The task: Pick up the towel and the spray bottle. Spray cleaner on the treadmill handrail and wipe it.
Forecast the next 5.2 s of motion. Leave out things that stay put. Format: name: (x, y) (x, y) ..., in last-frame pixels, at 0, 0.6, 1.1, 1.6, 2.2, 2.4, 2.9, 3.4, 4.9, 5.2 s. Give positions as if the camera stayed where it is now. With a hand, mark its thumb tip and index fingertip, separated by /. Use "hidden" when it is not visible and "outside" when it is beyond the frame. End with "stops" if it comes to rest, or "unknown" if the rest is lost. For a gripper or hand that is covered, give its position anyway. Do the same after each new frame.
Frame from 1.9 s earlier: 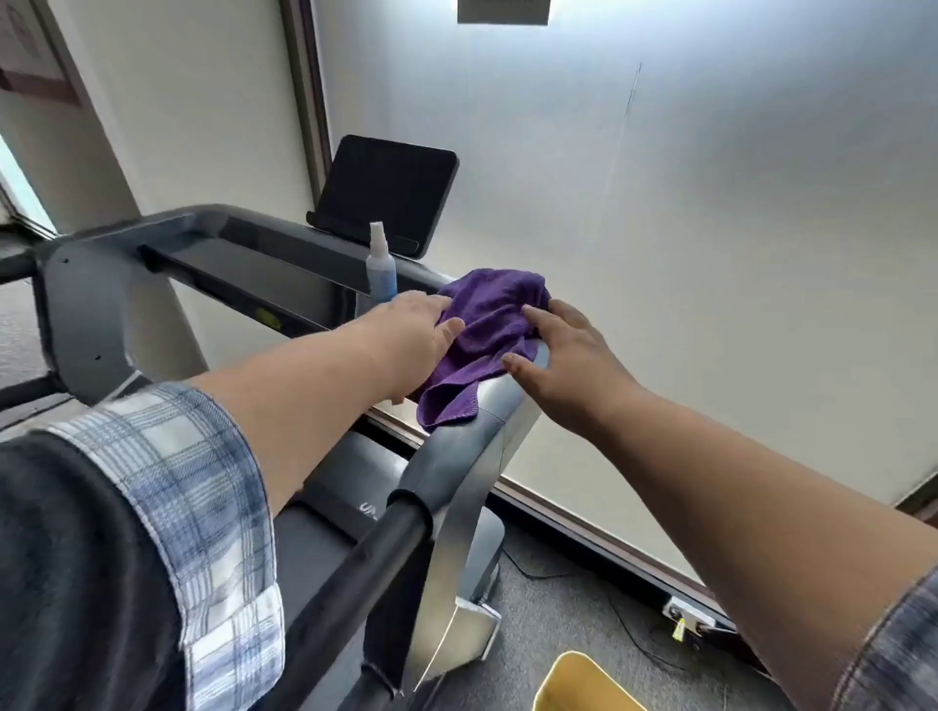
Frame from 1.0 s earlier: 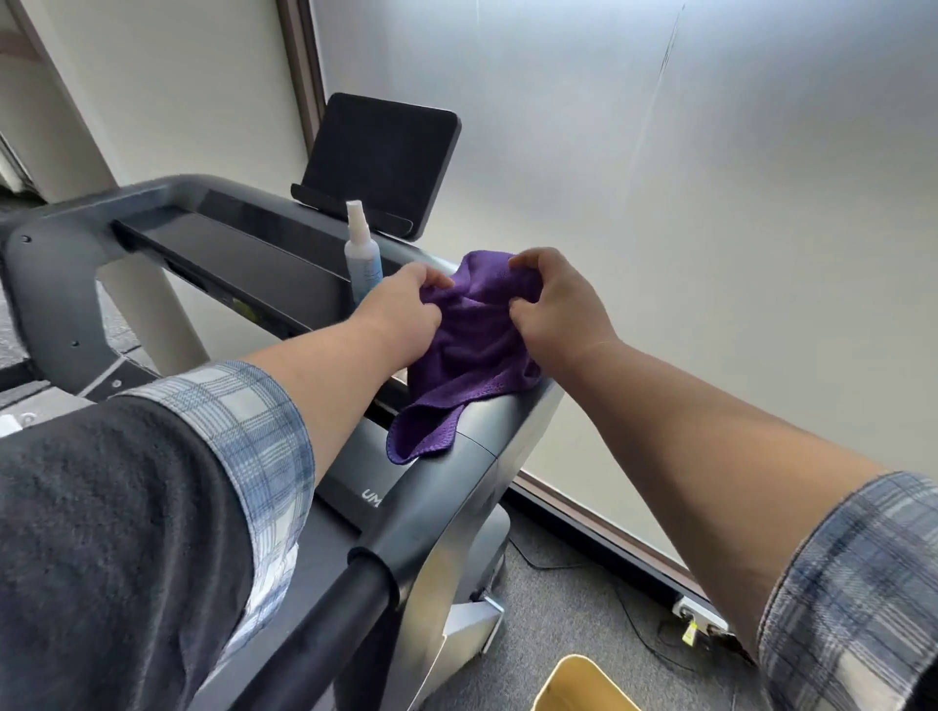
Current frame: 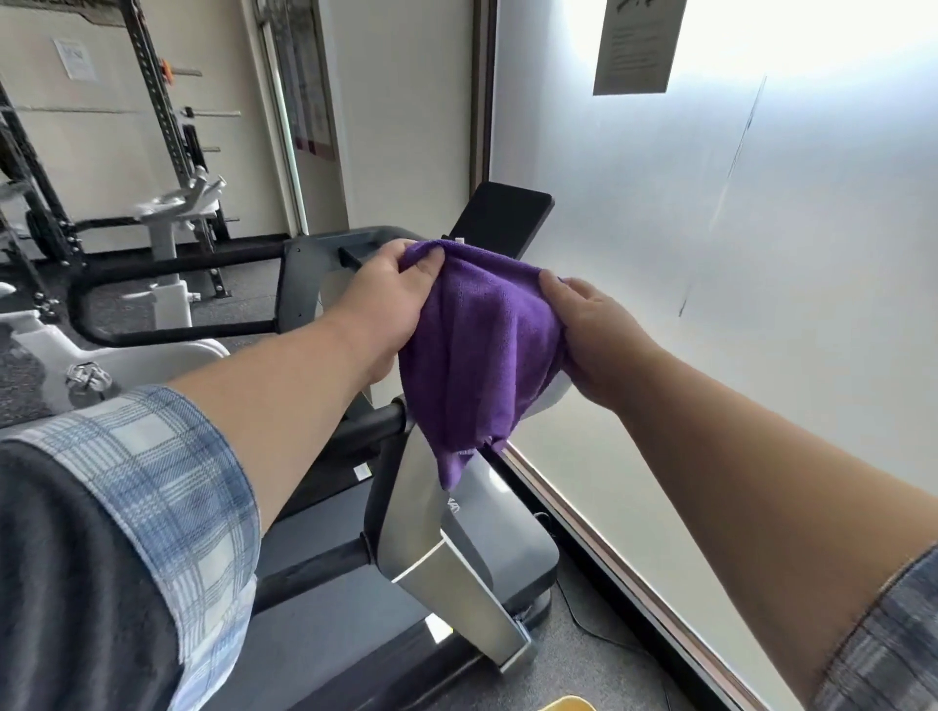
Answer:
purple towel: (476, 349) (490, 327) (498, 290) (496, 309) (503, 332) (503, 334) (478, 324) (411, 373) (291, 454) (249, 471)
small white spray bottle: (439, 257) (439, 257) (439, 257) (439, 257) (460, 268) (451, 265) (354, 232) (177, 426) (109, 512) (92, 571)
left hand: (443, 245)/(448, 256) (487, 233)/(460, 241) (467, 237)/(443, 219) (419, 217)/(420, 238) (469, 280)/(455, 231) (462, 267)/(443, 221) (379, 225)/(361, 156) (189, 375)/(174, 320) (136, 511)/(114, 441) (120, 562)/(82, 495)
right hand: (537, 270)/(524, 292) (518, 293)/(503, 295) (552, 224)/(504, 257) (522, 281)/(510, 268) (530, 308)/(513, 297) (529, 307)/(513, 296) (498, 292)/(473, 286) (428, 342)/(408, 324) (295, 482)/(275, 418) (253, 486)/(241, 436)

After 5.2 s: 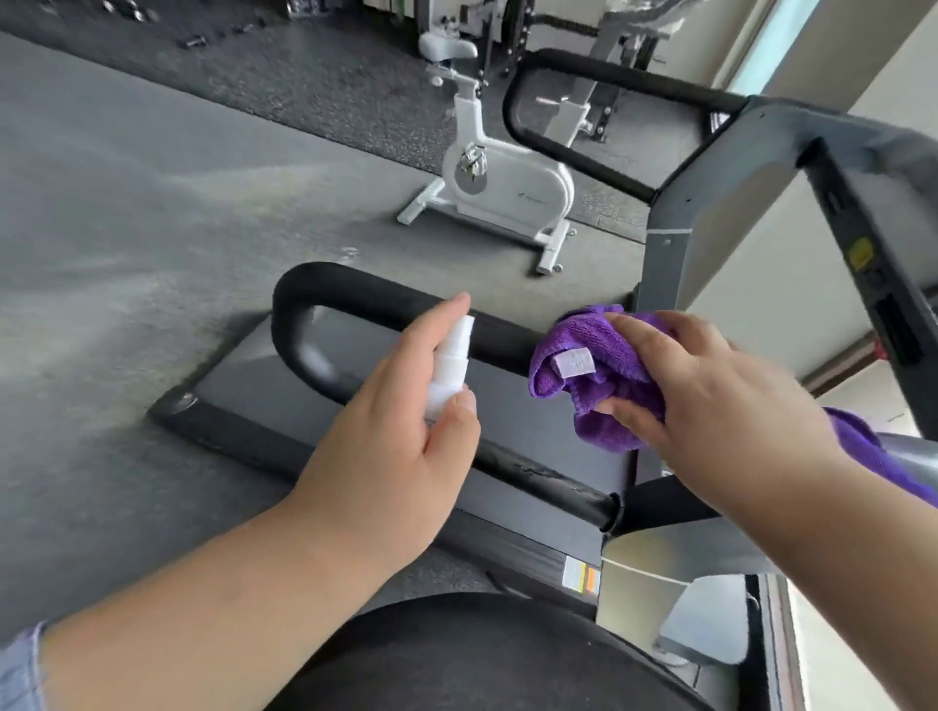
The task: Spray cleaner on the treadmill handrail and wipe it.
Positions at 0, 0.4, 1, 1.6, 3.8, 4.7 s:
purple towel: (601, 374) (430, 311) (444, 292) (497, 328) (367, 243) (791, 407)
small white spray bottle: (444, 388) (349, 363) (235, 283) (416, 291) (320, 315) (603, 466)
left hand: (467, 399)/(484, 301) (369, 372)/(375, 274) (243, 284)/(260, 192) (422, 305)/(481, 212) (324, 330)/(362, 235) (643, 520)/(701, 398)
right hand: (602, 400)/(620, 326) (419, 336)/(431, 255) (298, 283)/(287, 253) (473, 312)/(520, 283) (373, 287)/(405, 254) (826, 402)/(832, 391)

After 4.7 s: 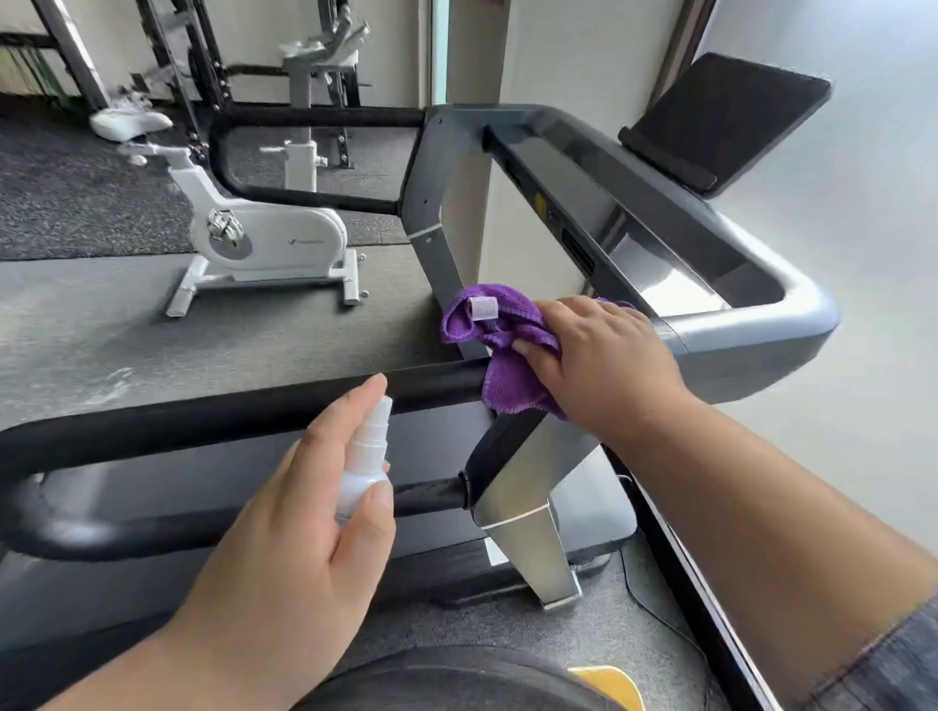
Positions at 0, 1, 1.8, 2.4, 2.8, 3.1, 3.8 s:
purple towel: (510, 344) (136, 417) (39, 423) (435, 373) (387, 380) (208, 400) outside
small white spray bottle: (361, 476) outside outside (336, 505) (284, 565) (21, 623) outside
left hand: (388, 504)/(395, 387) outside outside (365, 522)/(359, 405) (313, 573)/(298, 453) (64, 634)/(66, 488) outside
right hand: (521, 332)/(532, 320) (139, 466)/(118, 357) (114, 459)/(78, 360) (462, 412)/(445, 321) (401, 418)/(386, 332) (237, 439)/(215, 347) (51, 466)/(40, 372)

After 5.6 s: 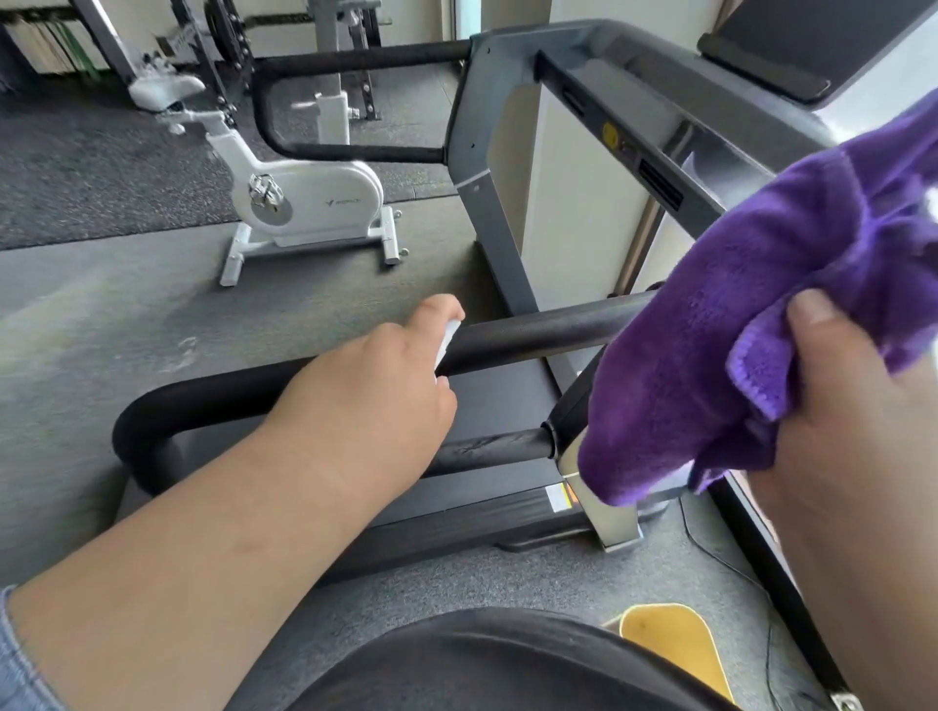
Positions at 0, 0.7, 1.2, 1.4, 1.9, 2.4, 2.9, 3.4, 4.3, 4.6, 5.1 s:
purple towel: hidden (600, 406) (589, 433) (596, 441) (594, 446) (645, 435) (756, 432) (815, 440) (434, 528) (427, 551) (612, 258)
small white spray bottle: hidden (449, 353) (431, 352) (421, 372) (432, 346) (463, 349) (557, 309) (614, 306) (178, 389) (134, 381) (73, 454)

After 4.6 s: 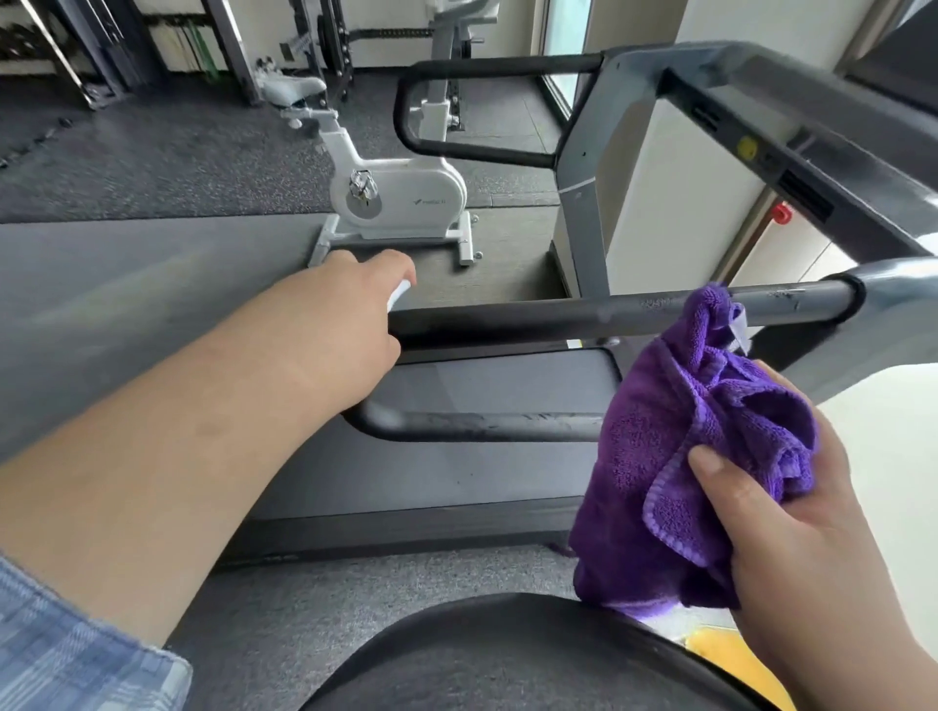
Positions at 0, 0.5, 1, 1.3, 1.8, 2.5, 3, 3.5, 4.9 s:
purple towel: (682, 447) (868, 221) (748, 302) (757, 305) (748, 325) (515, 355) (341, 364) (497, 346) (486, 316)
small white spray bottle: (396, 298) (374, 340) (541, 362) (626, 336) (623, 332) (465, 406) (377, 461) (399, 465) (548, 395)
left hand: (376, 328)/(406, 273) (397, 348)/(400, 263) (569, 375)/(585, 286) (651, 351)/(671, 266) (643, 345)/(657, 265) (498, 410)/(490, 323) (417, 468)/(399, 368) (438, 477)/(432, 371) (590, 410)/(580, 310)
right hand: (678, 461)/(746, 370) (902, 184)/outside (769, 271)/(742, 244) (732, 367)/(701, 247) (752, 358)/(716, 278) (500, 358)/(481, 287) (345, 326)/(332, 310) (499, 367)/(503, 285) (522, 337)/(507, 282)

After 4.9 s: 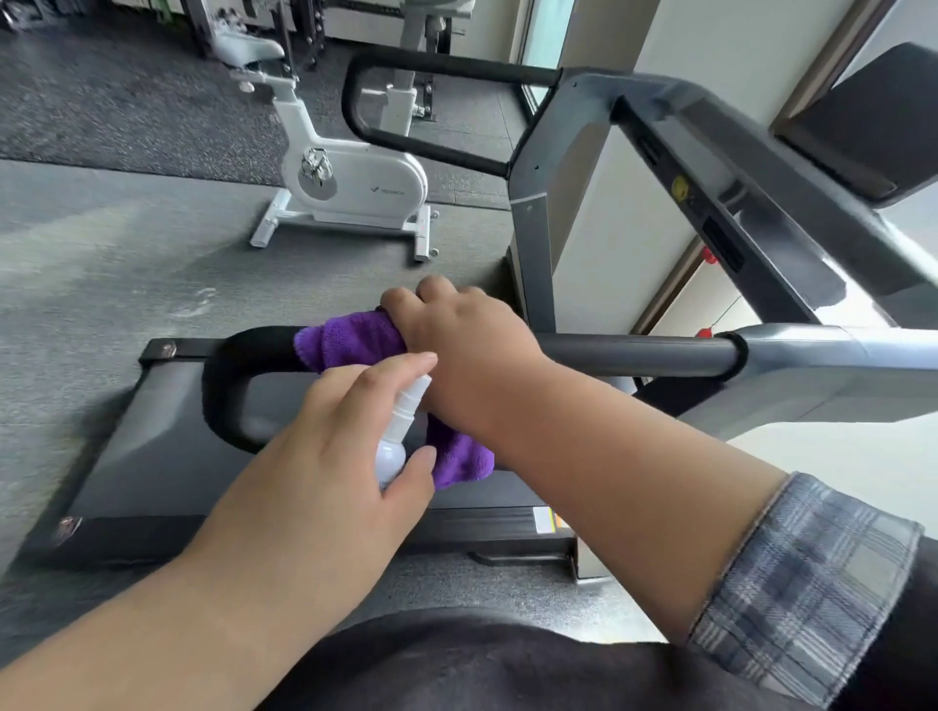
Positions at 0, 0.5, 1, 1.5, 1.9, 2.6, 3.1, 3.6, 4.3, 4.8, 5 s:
purple towel: (374, 340) (634, 358) (543, 360) (351, 350) (234, 364) (357, 356) (493, 453) (530, 466) (485, 464) (357, 454) (275, 446)
small white spray bottle: (391, 452) (610, 502) (560, 582) (380, 584) (206, 583) (255, 551) (327, 546) (473, 508) (407, 539) (292, 555) (239, 561)
left hand: (440, 470)/(437, 361) (646, 512)/(642, 412) (591, 568)/(584, 475) (424, 573)/(403, 472) (271, 575)/(239, 478) (293, 569)/(309, 475) (365, 560)/(381, 474) (500, 513)/(506, 440) (437, 534)/(422, 465) (330, 554)/(321, 478) (281, 560)/(277, 483)
right hand: (411, 367)/(401, 306) (644, 392)/(637, 312) (551, 380)/(555, 326) (369, 369)/(374, 317) (256, 372)/(253, 315) (414, 385)/(400, 306) (507, 483)/(532, 436) (555, 485)/(552, 429) (489, 476)/(493, 445) (365, 468)/(374, 434) (283, 458)/(294, 425)

